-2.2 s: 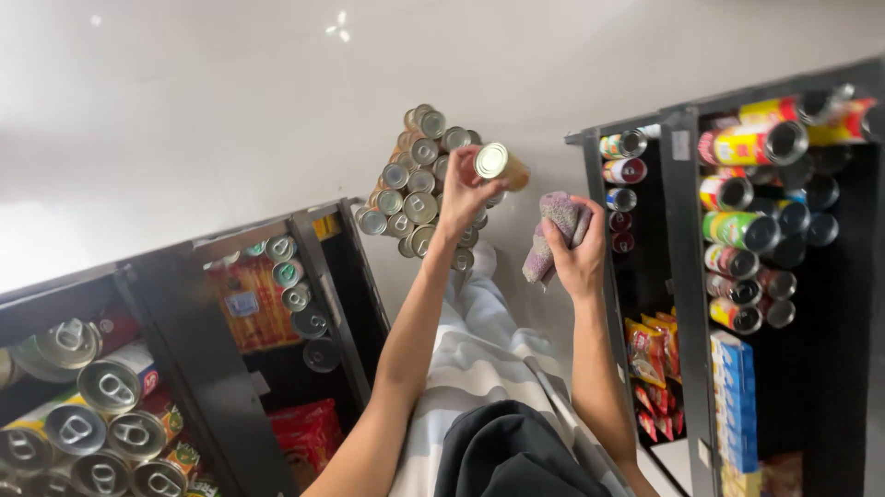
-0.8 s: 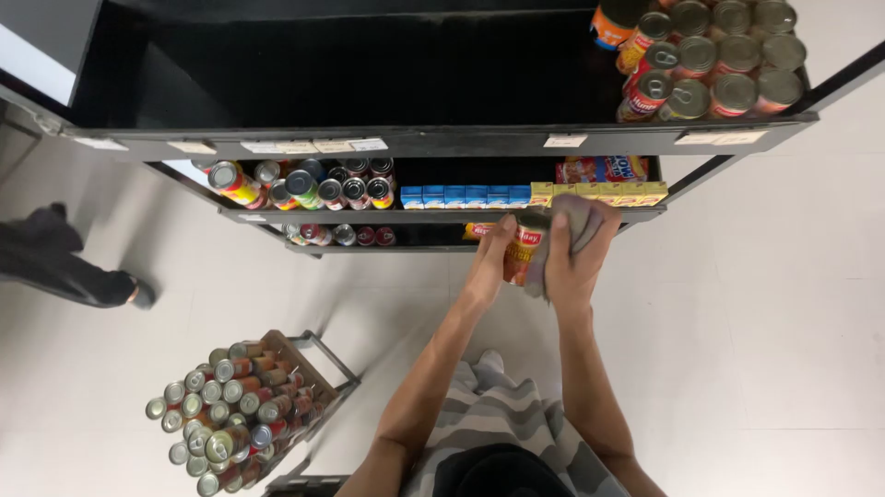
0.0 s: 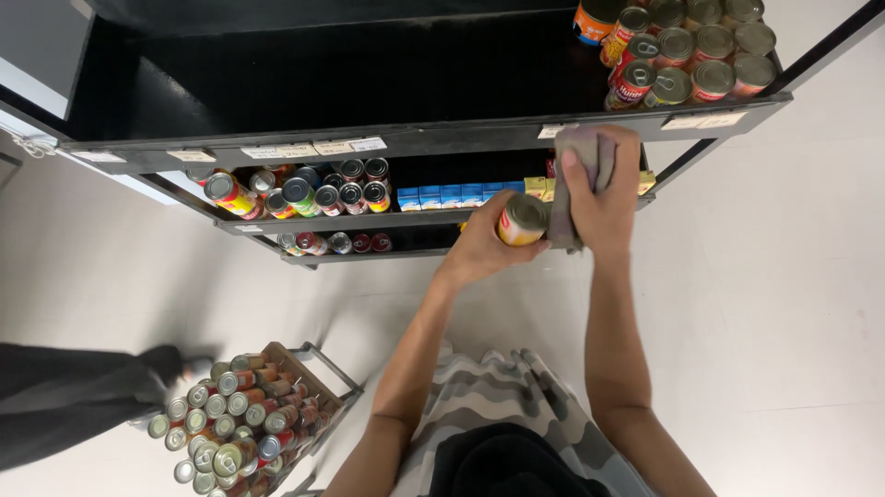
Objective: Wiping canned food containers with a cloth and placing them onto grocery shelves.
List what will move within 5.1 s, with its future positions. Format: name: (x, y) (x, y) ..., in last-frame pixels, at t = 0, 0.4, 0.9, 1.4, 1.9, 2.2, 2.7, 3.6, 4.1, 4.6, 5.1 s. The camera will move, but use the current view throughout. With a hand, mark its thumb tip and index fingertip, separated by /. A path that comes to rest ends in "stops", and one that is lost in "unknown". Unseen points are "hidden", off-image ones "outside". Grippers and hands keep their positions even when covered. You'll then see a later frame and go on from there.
purple-grey cloth: (578, 177) (542, 192) (518, 220) (575, 187) (620, 163) (699, 111) (719, 86) (727, 83) (724, 82) (743, 81) (740, 79)
yellow-labelled can: (521, 221) (525, 246) (490, 206) (490, 207) (556, 118) (607, 81) (618, 78) (633, 72) (636, 70) (633, 77) (633, 77)
left hand: (543, 242)/(532, 209) (534, 260)/(529, 222) (474, 183)/(509, 187) (503, 203)/(499, 183) (579, 124)/(562, 86) (643, 83)/(614, 49) (659, 57)/(609, 56) (653, 99)/(632, 55) (659, 79)/(637, 47) (668, 54)/(637, 19) (659, 30)/(623, 15)
right hand: (568, 161)/(592, 139) (531, 177)/(547, 156) (511, 211)/(532, 197) (575, 167)/(595, 160) (624, 141)/(644, 129) (693, 86)/(714, 70) (712, 68)/(728, 50) (717, 64)/(731, 50) (716, 62)/(731, 48) (737, 61)/(750, 49) (735, 60)/(745, 49)

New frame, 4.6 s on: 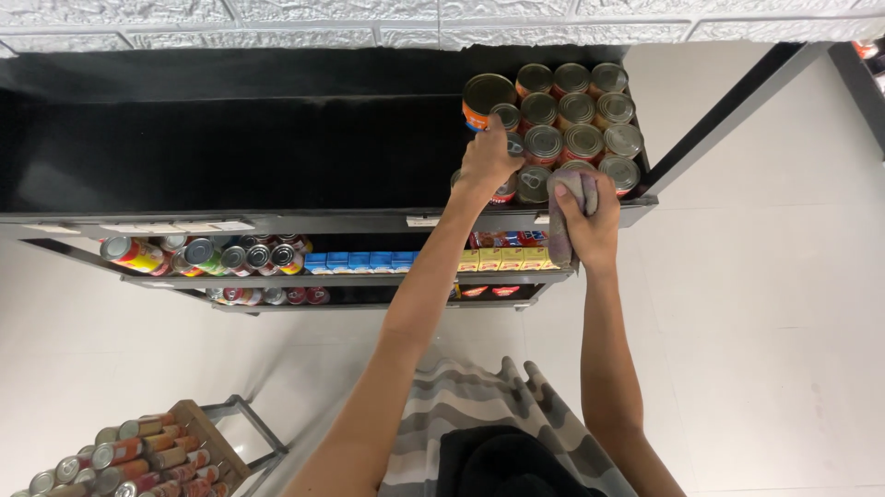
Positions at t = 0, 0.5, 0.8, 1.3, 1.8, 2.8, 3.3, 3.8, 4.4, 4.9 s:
purple-grey cloth: (568, 207) (566, 205) (566, 204) (554, 208) (408, 225) outside outside outside (7, 458) (147, 416)
red and yellow labelled can: hidden hidden hidden hidden hidden hidden hidden outside (32, 431) (154, 388)
left hand: (525, 161)/(494, 127) (520, 135)/(487, 118) (526, 131)/(497, 117) (508, 125)/(489, 126) (332, 212)/(316, 191) outside outside outside (13, 433)/(44, 424) (133, 373)/(170, 355)
right hand: (559, 188)/(574, 175) (557, 187)/(571, 174) (556, 186)/(570, 174) (544, 189)/(557, 175) (392, 214)/(401, 195) outside outside outside outside/(10, 423) (135, 406)/(155, 380)

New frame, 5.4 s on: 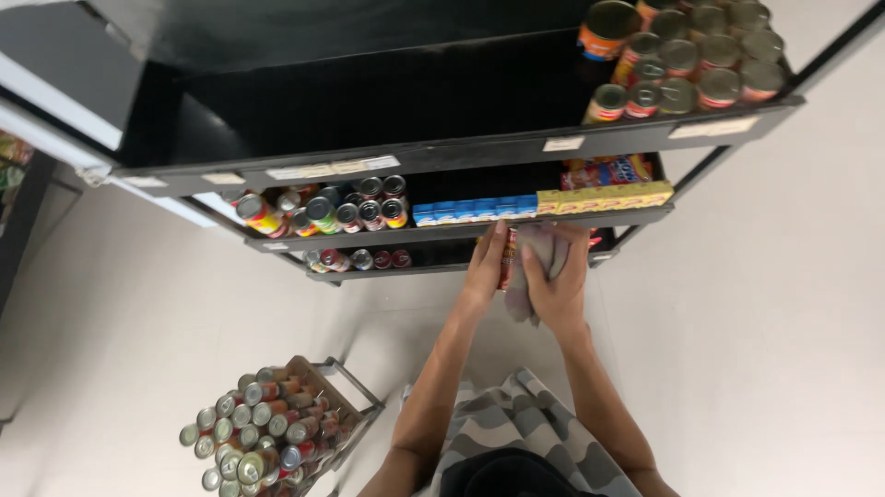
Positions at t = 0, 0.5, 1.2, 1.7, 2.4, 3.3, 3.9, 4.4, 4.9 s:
purple-grey cloth: (532, 265) (602, 264) (577, 187) (570, 191) (585, 184) (713, 94) (601, 107) (417, 222) (326, 347)
red and yellow labelled can: (507, 260) (570, 241) (546, 247) (515, 195) (525, 151) (606, 57) (616, 71) stops
left hand: (505, 230)/(514, 226) (569, 233)/(577, 222) (556, 265)/(547, 220) (497, 166)/(519, 159) (535, 160)/(528, 130) (611, 73)/(598, 31) (516, 104)/(499, 73) (350, 287)/(321, 274) (298, 445)/(271, 447)
right hand: (527, 249)/(552, 226) (608, 243)/(640, 228) (572, 169)/(601, 158) (564, 175)/(597, 169) (586, 163)/(614, 156) (708, 76)/(726, 67) (589, 93)/(607, 76) (398, 220)/(400, 197) (306, 355)/(301, 333)

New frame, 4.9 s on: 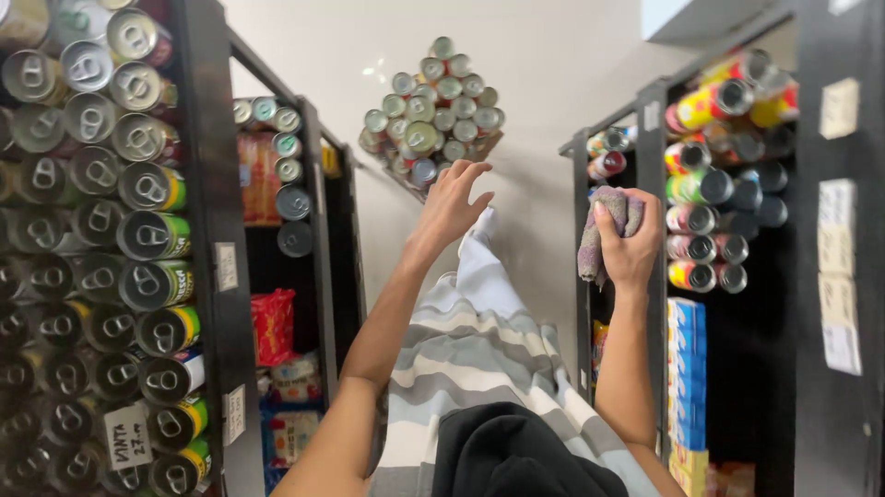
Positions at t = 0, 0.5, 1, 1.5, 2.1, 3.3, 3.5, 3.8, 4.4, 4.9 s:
purple-grey cloth: (607, 228) (504, 170) (480, 161) (470, 175) (507, 213) outside outside outside outside outside
orange-labelled can: hidden hidden hidden (392, 137) (411, 162) outside outside outside outside outside
left hand: (491, 198)/(489, 168) (409, 153)/(390, 128) (393, 130)/(368, 110) (390, 152)/(394, 126) (417, 174)/(410, 141) outside outside outside outside outside
right hand: (600, 206)/(625, 194) (494, 156)/(508, 145) (469, 149)/(483, 138) (460, 162)/(473, 153) (500, 197)/(515, 190) outside outside outside outside outside

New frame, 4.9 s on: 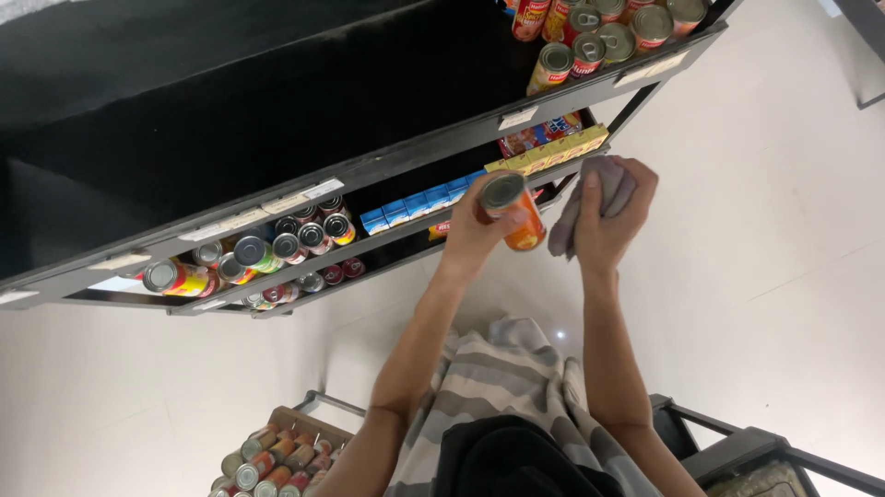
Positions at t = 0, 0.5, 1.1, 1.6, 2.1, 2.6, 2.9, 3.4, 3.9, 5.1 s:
purple-grey cloth: (592, 197) (663, 110) (689, 33) (709, 26) (702, 33) (661, 48) (637, 51) (650, 73) (500, 129) outside
yellow-labelled can: (550, 68) (550, 68) (550, 68) (550, 68) (550, 68) (550, 68) (555, 75) (530, 68) (560, 83) (560, 83)
orange-labelled can: (512, 210) (520, 67) (536, 41) (531, 45) (551, 27) (547, 26) (551, 22) (551, 22) (551, 22) hidden
left hand: (515, 205)/(514, 177) (557, 61)/(528, 19) (566, 35)/(550, 7) (530, 49)/(561, 16) (560, 44)/outside (547, 41)/(537, 14) (567, 75)/(561, 34) (565, 64)/(542, 28) (430, 169)/(406, 144) outside
right hand: (593, 176)/(615, 164) (662, 83)/(679, 72) (683, 7)/outside (707, 0)/outside (699, 6)/outside (657, 23)/(661, 10) (635, 32)/(641, 16) (646, 48)/(653, 31) (482, 113)/(486, 91) outside

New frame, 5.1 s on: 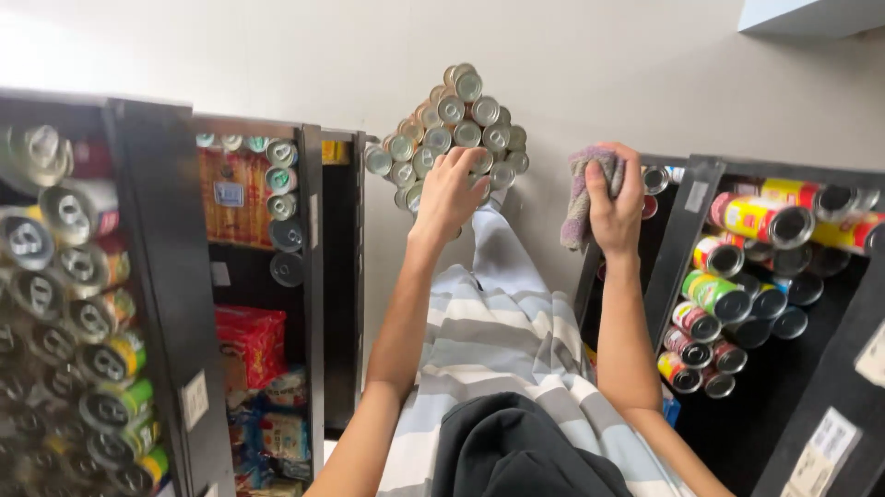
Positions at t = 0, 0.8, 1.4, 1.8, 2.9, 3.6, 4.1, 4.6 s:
purple-grey cloth: (588, 191) (540, 151) (548, 148) (558, 150) (592, 124) outside outside outside
red-labelled can: hidden hidden hidden hidden (592, 112) (687, 481) outside outside
left hand: (489, 184)/(484, 154) (505, 171)/(494, 140) (499, 167)/(485, 137) (489, 177)/(478, 151) (594, 103)/(609, 99) (702, 493)/(707, 481) outside outside
right hand: (593, 164)/(602, 149) (538, 130)/(546, 126) (546, 126)/(553, 124) (557, 127)/(564, 124) (592, 112)/(634, 92) outside outside outside

